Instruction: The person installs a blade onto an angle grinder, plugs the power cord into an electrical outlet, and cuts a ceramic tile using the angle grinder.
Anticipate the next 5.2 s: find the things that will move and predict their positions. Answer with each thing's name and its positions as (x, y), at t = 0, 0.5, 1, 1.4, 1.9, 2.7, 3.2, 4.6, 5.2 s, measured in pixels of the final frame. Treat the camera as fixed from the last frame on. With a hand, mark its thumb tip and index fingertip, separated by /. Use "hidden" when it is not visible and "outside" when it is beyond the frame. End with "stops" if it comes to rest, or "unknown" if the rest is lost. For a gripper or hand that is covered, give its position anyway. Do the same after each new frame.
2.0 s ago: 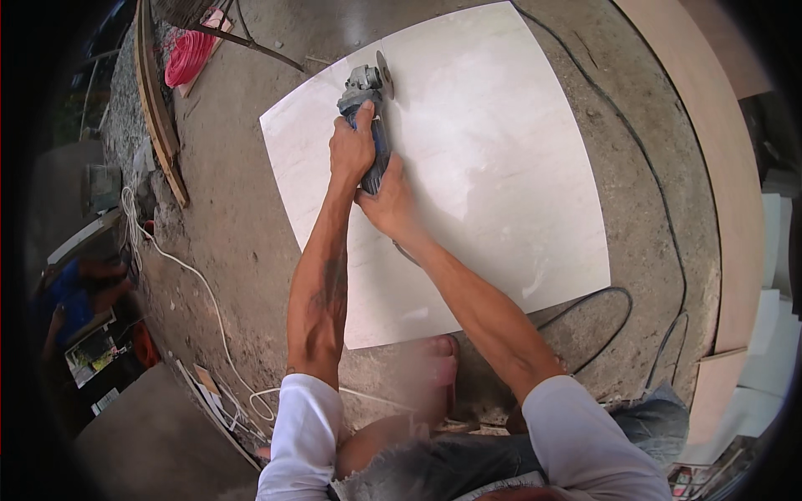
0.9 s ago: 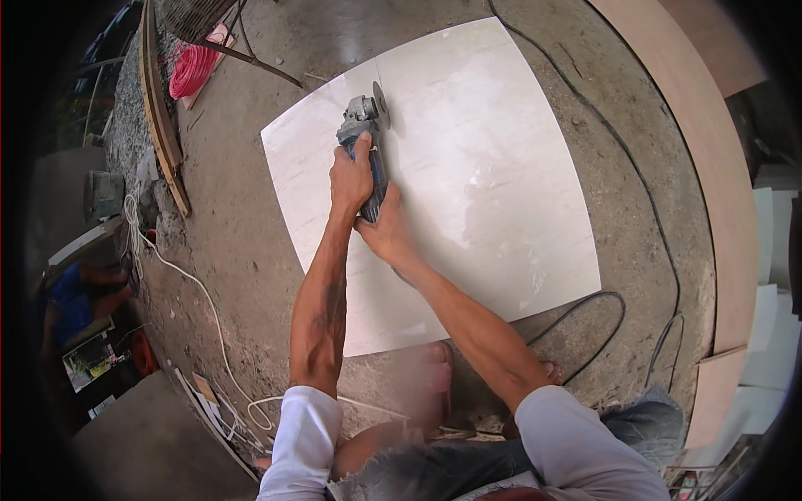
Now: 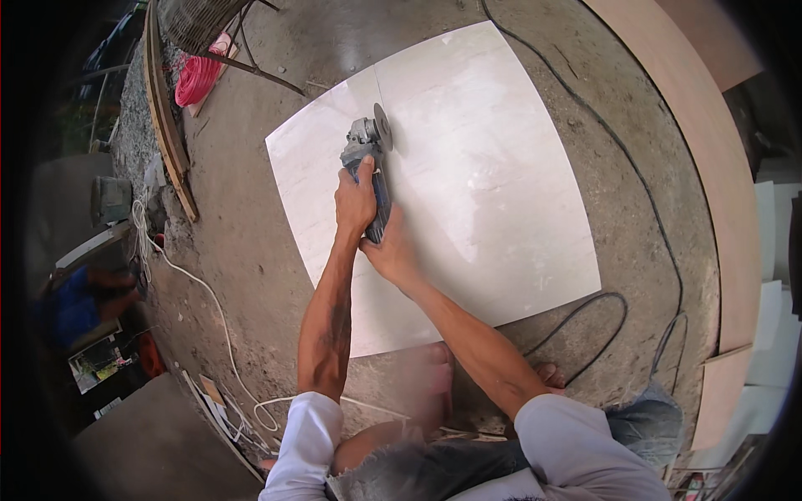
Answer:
blue and grey angle grinder: (368, 173) (370, 182) (371, 194) (373, 202) (372, 194) (362, 139) (358, 119) (276, 356) (343, 358)
left hand: (368, 156)/(355, 176) (369, 167)/(358, 184) (371, 179)/(360, 195) (372, 188)/(362, 203) (372, 179)/(361, 196) (361, 121)/(349, 144) (357, 100)/(344, 125) (278, 343)/(283, 342) (346, 353)/(349, 350)
right hand: (362, 238)/(392, 203) (365, 250)/(392, 214) (367, 261)/(395, 225) (369, 269)/(397, 231) (368, 260)/(397, 223) (354, 202)/(382, 174) (350, 180)/(377, 154) (332, 336)/(336, 323) (537, 286)/(540, 294)

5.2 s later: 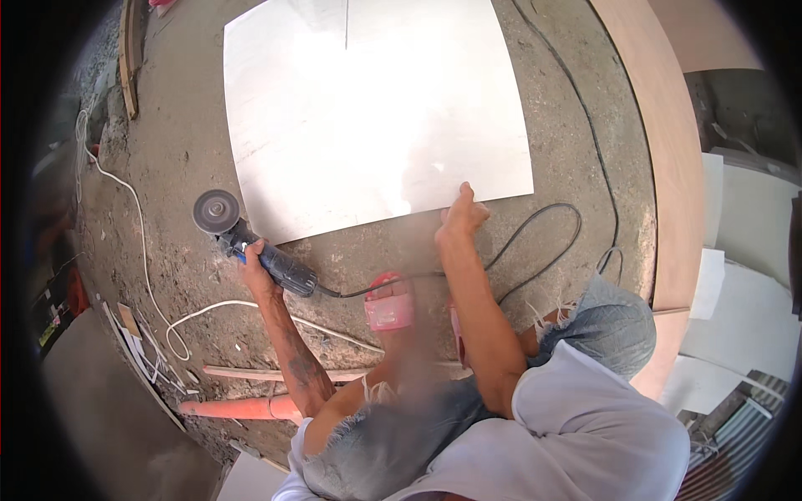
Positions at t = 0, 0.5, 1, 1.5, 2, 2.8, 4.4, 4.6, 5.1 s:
blue and grey angle grinder: (253, 248) (257, 248) (267, 250) (267, 251) (275, 254) (318, 86) (324, 75) (325, 79) (325, 86)
large white ceramic tile: (373, 98) (375, 94) (377, 87) (374, 84) (372, 79) (384, 73) stops
left hand: (257, 240)/(261, 240) (263, 236)/(261, 240) (273, 240)/(270, 242) (269, 241)/(266, 244) (279, 244)/(275, 248) (328, 71)/(313, 93) (328, 56)/(309, 79) (329, 59)/(309, 81) (328, 66)/(309, 88)
right hand: (467, 183)/(468, 198) (489, 173)/(484, 184) (513, 156)/(544, 172) (507, 133)/(540, 135) (521, 129)/(552, 133) (311, 155)/(340, 110) (309, 140)/(342, 105) (310, 144)/(341, 111) (311, 152)/(343, 118)

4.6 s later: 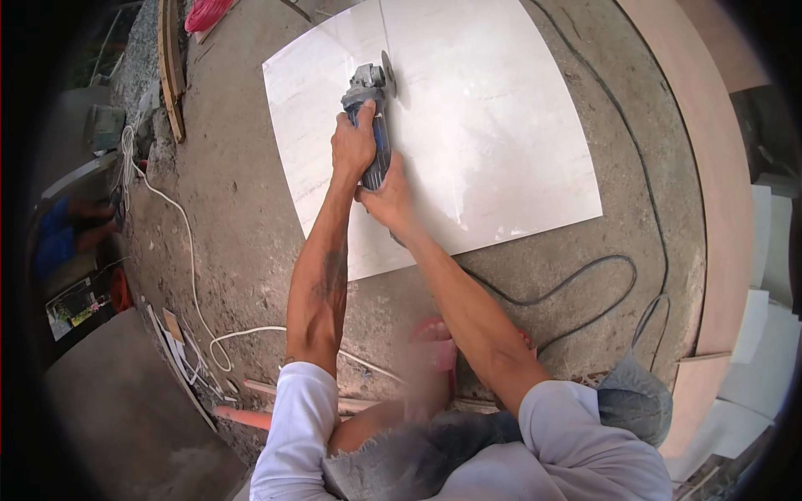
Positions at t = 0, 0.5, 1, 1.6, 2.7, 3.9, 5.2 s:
blue and grey angle grinder: (368, 120) (369, 128) (370, 113) (372, 128) (374, 148) (374, 165) (378, 184)
left hand: (370, 100)/(354, 121) (370, 108)/(354, 128) (369, 94)/(355, 119) (372, 109)/(357, 132) (372, 128)/(358, 150) (373, 147)/(362, 166) (378, 167)/(362, 182)
right hand: (356, 188)/(387, 153) (357, 195)/(389, 160) (356, 178)/(389, 150) (357, 193)/(389, 168) (361, 213)/(394, 179) (365, 232)/(395, 199) (369, 249)/(400, 214)

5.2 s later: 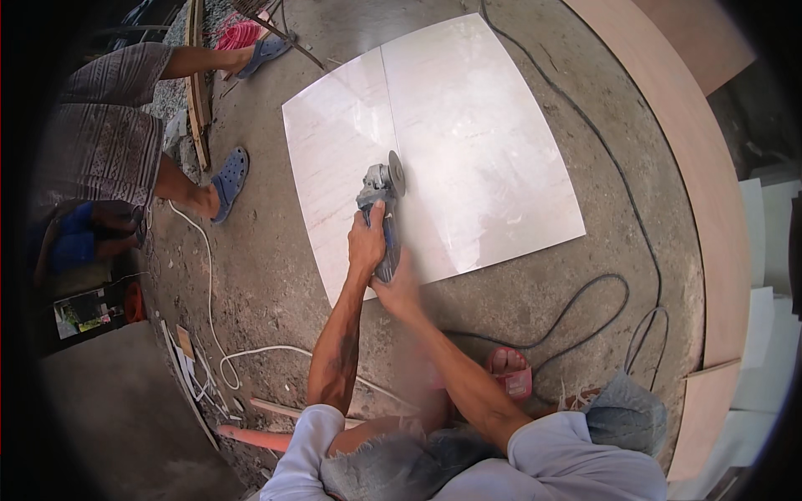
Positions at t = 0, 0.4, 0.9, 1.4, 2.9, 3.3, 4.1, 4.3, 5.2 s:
blue and grey angle grinder: (381, 215) (381, 224) (380, 230) (382, 236) (382, 234) (378, 192) (357, 155) (343, 203) (379, 265)
left hand: (379, 200)/(368, 214) (381, 209)/(370, 223) (381, 216)/(375, 231) (381, 222)/(375, 239) (381, 219)/(374, 234) (376, 175)/(367, 194) (377, 157)/(356, 164) (361, 212)/(337, 202) (392, 271)/(362, 261)
right hand: (372, 272)/(400, 242) (372, 285)/(399, 255) (371, 293)/(401, 263) (372, 297)/(404, 265) (373, 296)/(405, 264) (369, 250)/(400, 219) (348, 219)/(376, 187) (342, 265)/(361, 226) (361, 330)/(389, 288)

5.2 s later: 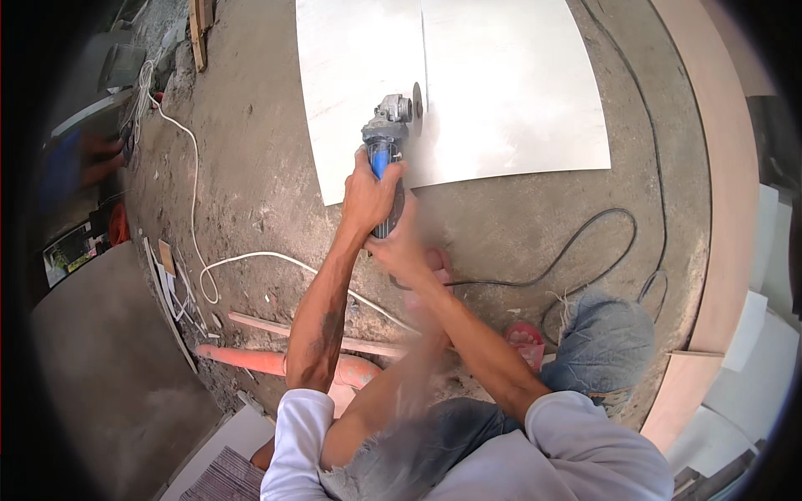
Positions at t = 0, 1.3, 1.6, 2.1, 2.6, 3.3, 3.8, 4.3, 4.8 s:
blue and grey angle grinder: (386, 158) (392, 142) (391, 146) (391, 150) (391, 159) (347, 201) (307, 249) (304, 252) (317, 234)
large white ceramic tile: (449, 69) (449, 69) (449, 69) (449, 69) (449, 69) (449, 69) (450, 62) (433, 72) (428, 71)
left hand: (401, 163)/(366, 153) (404, 135)/(380, 142) (404, 138)/(381, 145) (404, 144)/(380, 151) (403, 153)/(379, 158) (364, 197)/(358, 197) (306, 241)/(322, 241) (302, 249)/(317, 248) (315, 228)/(325, 230)
right hand: (356, 229)/(394, 184) (363, 207)/(410, 168) (362, 209)/(407, 170) (360, 215)/(404, 174) (362, 224)/(406, 180) (427, 197)/(448, 193) (594, 143)/(616, 148) (556, 176)/(584, 187) (532, 184)/(532, 197)

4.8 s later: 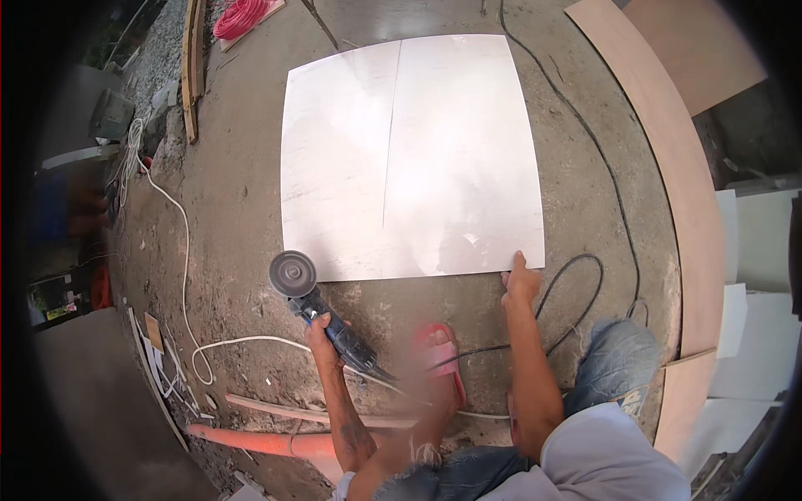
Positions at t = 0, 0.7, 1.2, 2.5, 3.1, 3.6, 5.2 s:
blue and grey angle grinder: (323, 318) (311, 322) (293, 359) (403, 265) (420, 249) (422, 250) (422, 262)
large white ceramic tile: (409, 155) (419, 138) (417, 138) (437, 157) stops
left hand: (322, 312)/(330, 314) (316, 321)/(324, 322) (294, 358)/(305, 354) (419, 261)/(400, 269) (434, 249)/(412, 251) (440, 247)/(414, 249) (439, 261)/(410, 263)
right hand: (514, 252)/(514, 263) (542, 199)/(546, 213) (333, 280)/(326, 278) (402, 334)/(418, 279) unknown

